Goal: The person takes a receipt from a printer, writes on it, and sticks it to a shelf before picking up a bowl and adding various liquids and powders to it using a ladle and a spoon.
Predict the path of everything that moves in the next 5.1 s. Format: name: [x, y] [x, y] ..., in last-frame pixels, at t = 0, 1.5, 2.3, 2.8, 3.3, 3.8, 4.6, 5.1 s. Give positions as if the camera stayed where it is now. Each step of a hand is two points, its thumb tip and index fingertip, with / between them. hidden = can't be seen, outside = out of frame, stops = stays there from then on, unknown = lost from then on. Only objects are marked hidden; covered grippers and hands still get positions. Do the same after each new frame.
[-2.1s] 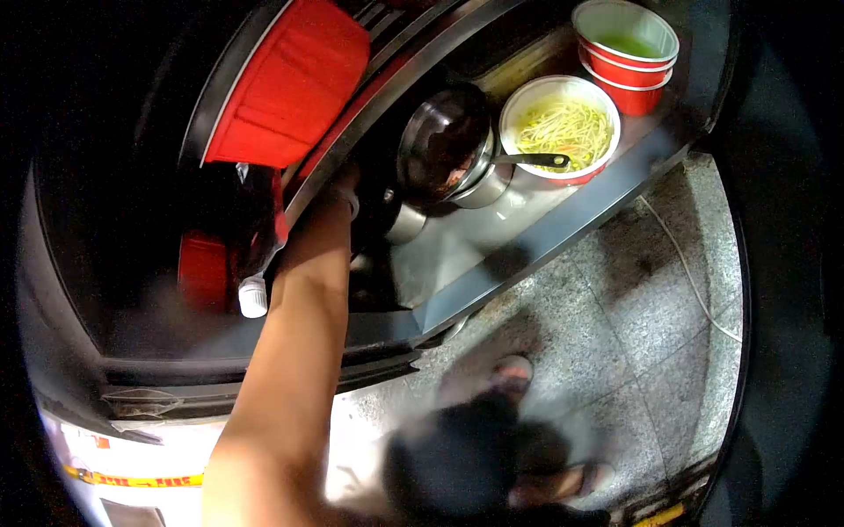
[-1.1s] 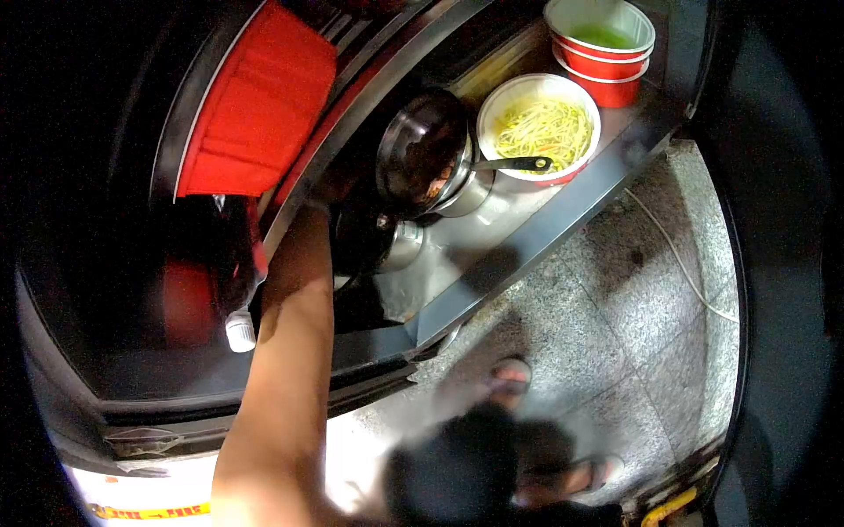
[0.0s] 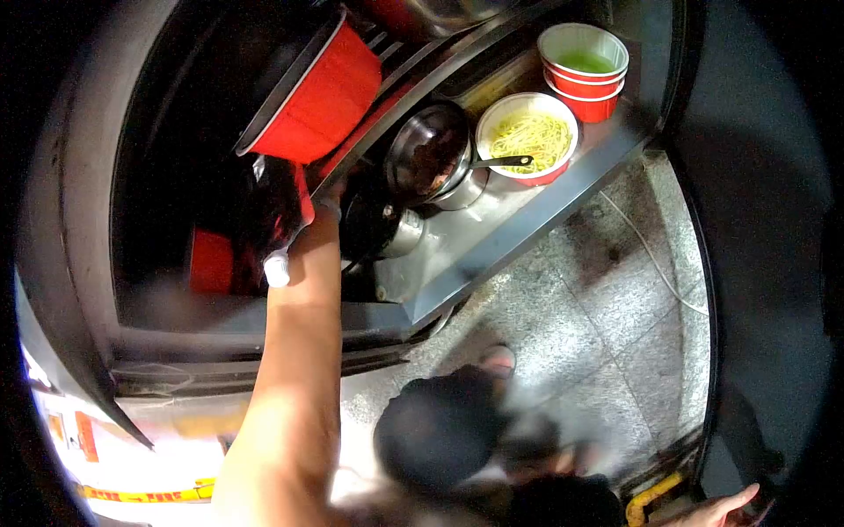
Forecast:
refrigerator door: [758, 277] [758, 277] [804, 364] [655, 11] [655, 11] hidden hidden hidden
left hand: [346, 155]/[332, 143] [365, 240]/[370, 249] unknown

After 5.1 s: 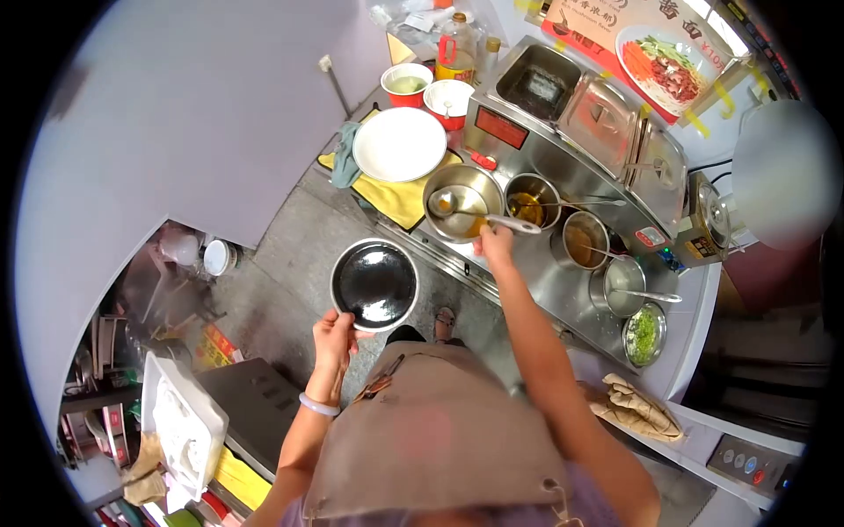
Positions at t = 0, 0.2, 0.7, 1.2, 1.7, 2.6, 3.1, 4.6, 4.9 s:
steel pot of dark sauce: [374, 285] [390, 254] [452, 215] [469, 201] stops
nearly empty steel pot: [463, 203] [481, 245] [526, 305] [512, 286] [429, 285] [236, 459] outside hidden hidden
steel sauce ladle: [477, 213] [492, 251] [533, 311] [517, 286] [440, 287] [216, 438] [186, 396] [323, 285] [459, 222]
left hand: [349, 310]/[356, 309] [360, 277]/[366, 278] [425, 225]/[427, 229] [446, 209]/[447, 209] [393, 310]/[395, 300] [249, 489]/[249, 478] outside [170, 493]/[169, 489] [154, 439]/[154, 433]
right hand: [480, 221]/[482, 224] [505, 269]/[501, 274] [538, 340]/[534, 340] [531, 321]/[528, 322] [476, 292]/[476, 286] [215, 378]/[216, 381] [176, 352]/[181, 353] [419, 307]/[407, 293] [526, 237]/[518, 227]

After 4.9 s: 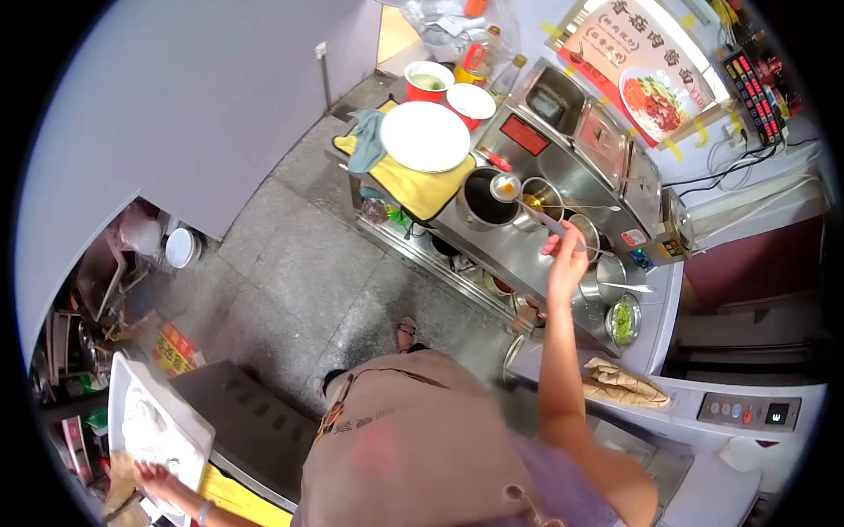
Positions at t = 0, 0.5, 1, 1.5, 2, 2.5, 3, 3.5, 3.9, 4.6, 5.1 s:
steel sauce ladle: [533, 211] [519, 205] [520, 205] [533, 197] [504, 162] [449, 144] [502, 170] [508, 210] [515, 211] [519, 218] [519, 218]
large white bowl: [425, 136] [425, 136] [425, 136] [427, 141] [429, 150] [418, 144] [410, 141] [421, 142] [442, 148] [465, 138] [485, 115]
left hand: [134, 465]/[133, 457] [214, 257]/[225, 244] [361, 154]/[366, 162] [405, 160]/[405, 150] [401, 166]/[402, 157] [387, 160]/[386, 146] [374, 156]/[391, 153] [387, 161]/[399, 156] [413, 174]/[416, 162] [431, 158]/[432, 150] [452, 122]/[453, 120]
right hand: [573, 228]/[562, 221] [548, 222]/[541, 217] [564, 234]/[553, 230] [584, 229]/[570, 225] [566, 181]/[550, 179] [479, 182]/[473, 168] [557, 216]/[543, 206] [545, 233]/[535, 230] [563, 235]/[550, 236] [611, 130]/[598, 127] [606, 137]/[595, 135]

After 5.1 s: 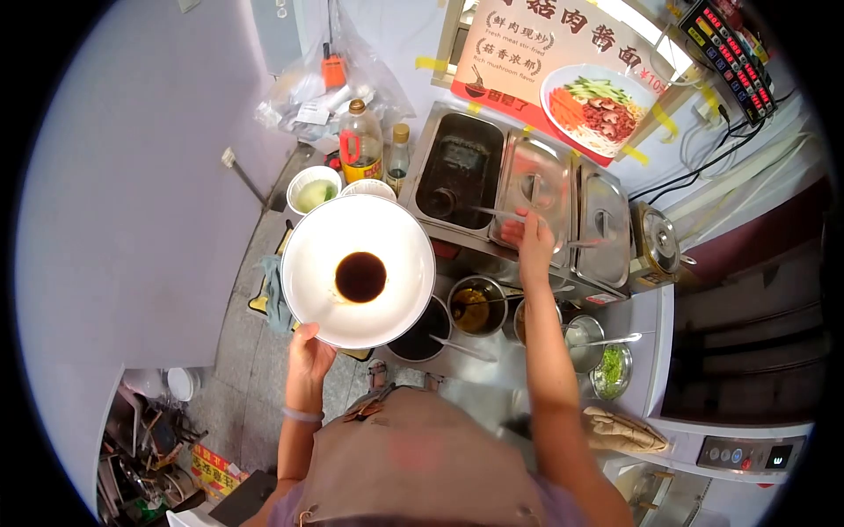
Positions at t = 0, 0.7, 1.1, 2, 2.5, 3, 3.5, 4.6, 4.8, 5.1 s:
large white bowl: [357, 271] [356, 262] [362, 261] [389, 257] [390, 258] [387, 259] [378, 262] stops
long-handled steel ladle: [480, 208] [480, 215] [485, 212] [454, 238] [464, 241] [490, 198] [480, 203] [490, 190] [467, 213] [449, 240]
left hand: [313, 321]/[326, 292] [315, 310]/[329, 283] [321, 306]/[335, 279] [353, 298]/[349, 270] [354, 299]/[361, 274] [351, 300]/[360, 276] [344, 305]/[340, 276] [348, 304]/[353, 279] [344, 302]/[353, 277] [334, 297]/[354, 276]
right hand: [532, 210]/[518, 209] [529, 220]/[516, 218] [545, 225]/[530, 221] [561, 247]/[536, 243] [568, 275]/[544, 263] [547, 208]/[532, 205] [529, 204]/[517, 203] [589, 205]/[568, 200] [573, 222]/[551, 217] [538, 269]/[518, 259]

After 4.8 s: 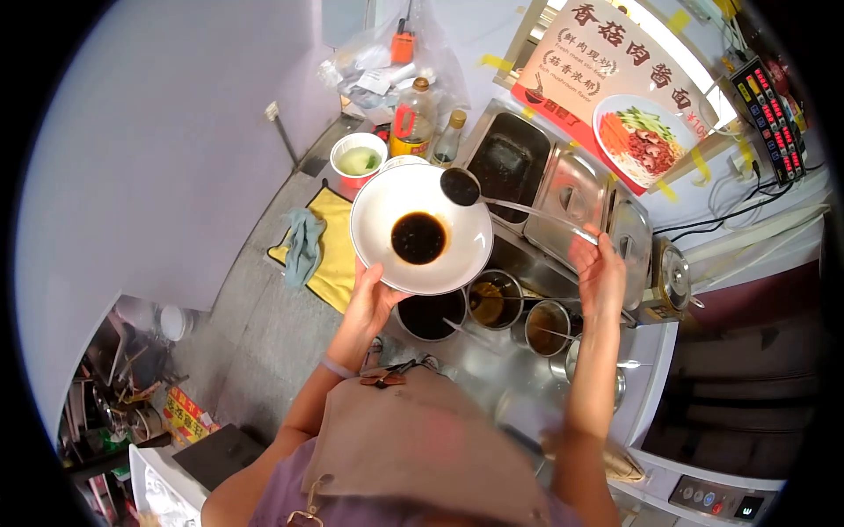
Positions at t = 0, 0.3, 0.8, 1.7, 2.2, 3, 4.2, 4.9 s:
large white bowl: [421, 228] [419, 226] [419, 227] [390, 253] [399, 268] [424, 280] [430, 306] [433, 326]
long-handled steel ladle: [509, 206] [488, 226] [504, 208] [516, 199] stops
small steel oil ladle: [522, 298] [522, 298] [522, 298] [522, 298] [523, 314] [568, 312] [544, 308] [556, 319]
left hand: [379, 260]/[389, 241] [371, 252]/[390, 239] [368, 257]/[390, 240] [336, 290]/[353, 270] [347, 302]/[362, 277] [372, 302]/[392, 283] [391, 348]/[399, 322] [390, 374]/[394, 342]
right hand: [608, 231]/[588, 224] [571, 266]/[554, 254] [593, 259]/[575, 247] [564, 303]/[558, 308] [549, 315]/[540, 317] [632, 336]/[613, 330] [591, 307]/[575, 305] [581, 328]/[575, 329]

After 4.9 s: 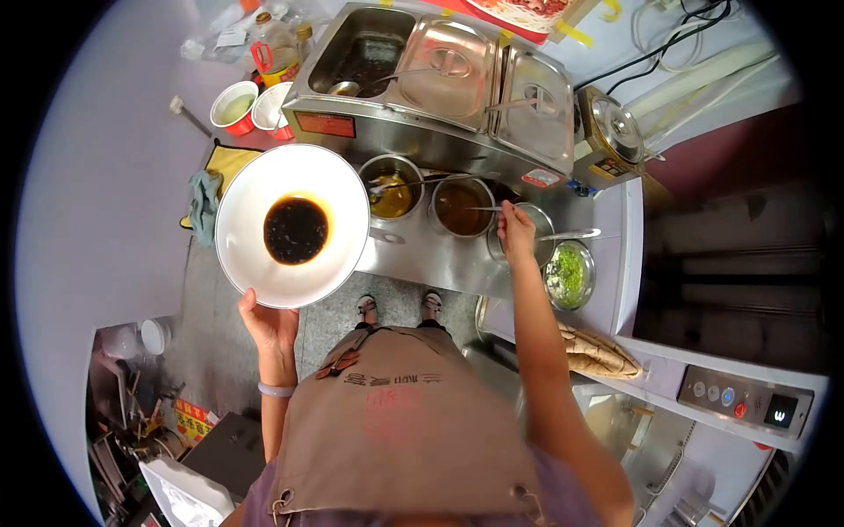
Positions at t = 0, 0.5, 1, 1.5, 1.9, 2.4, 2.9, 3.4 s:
large white bowl: [293, 225] [348, 256] [372, 267] [397, 246] [386, 247] [380, 260] [402, 257] [421, 256]
long thin metal spoon: [484, 208] [474, 212] [499, 207] [480, 213] [509, 206] [487, 213] stops
steel ladle with flat shiny handle: [564, 236] [564, 236] [564, 236] [564, 236] [564, 236] [542, 237] [547, 253] [555, 251]
left hand: [251, 286]/[264, 255] [327, 330]/[322, 293] [351, 338]/[346, 304] [357, 302]/[367, 273] [349, 306]/[358, 277] [351, 326]/[350, 294] [370, 324]/[366, 290] [383, 319]/[380, 283]
right hand: [506, 198]/[501, 201] [497, 200]/[489, 204] [537, 193]/[527, 195] [564, 212]/[545, 211] [559, 205]/[548, 203] [578, 224]/[572, 234] [579, 248]/[570, 250] [585, 250]/[578, 247]

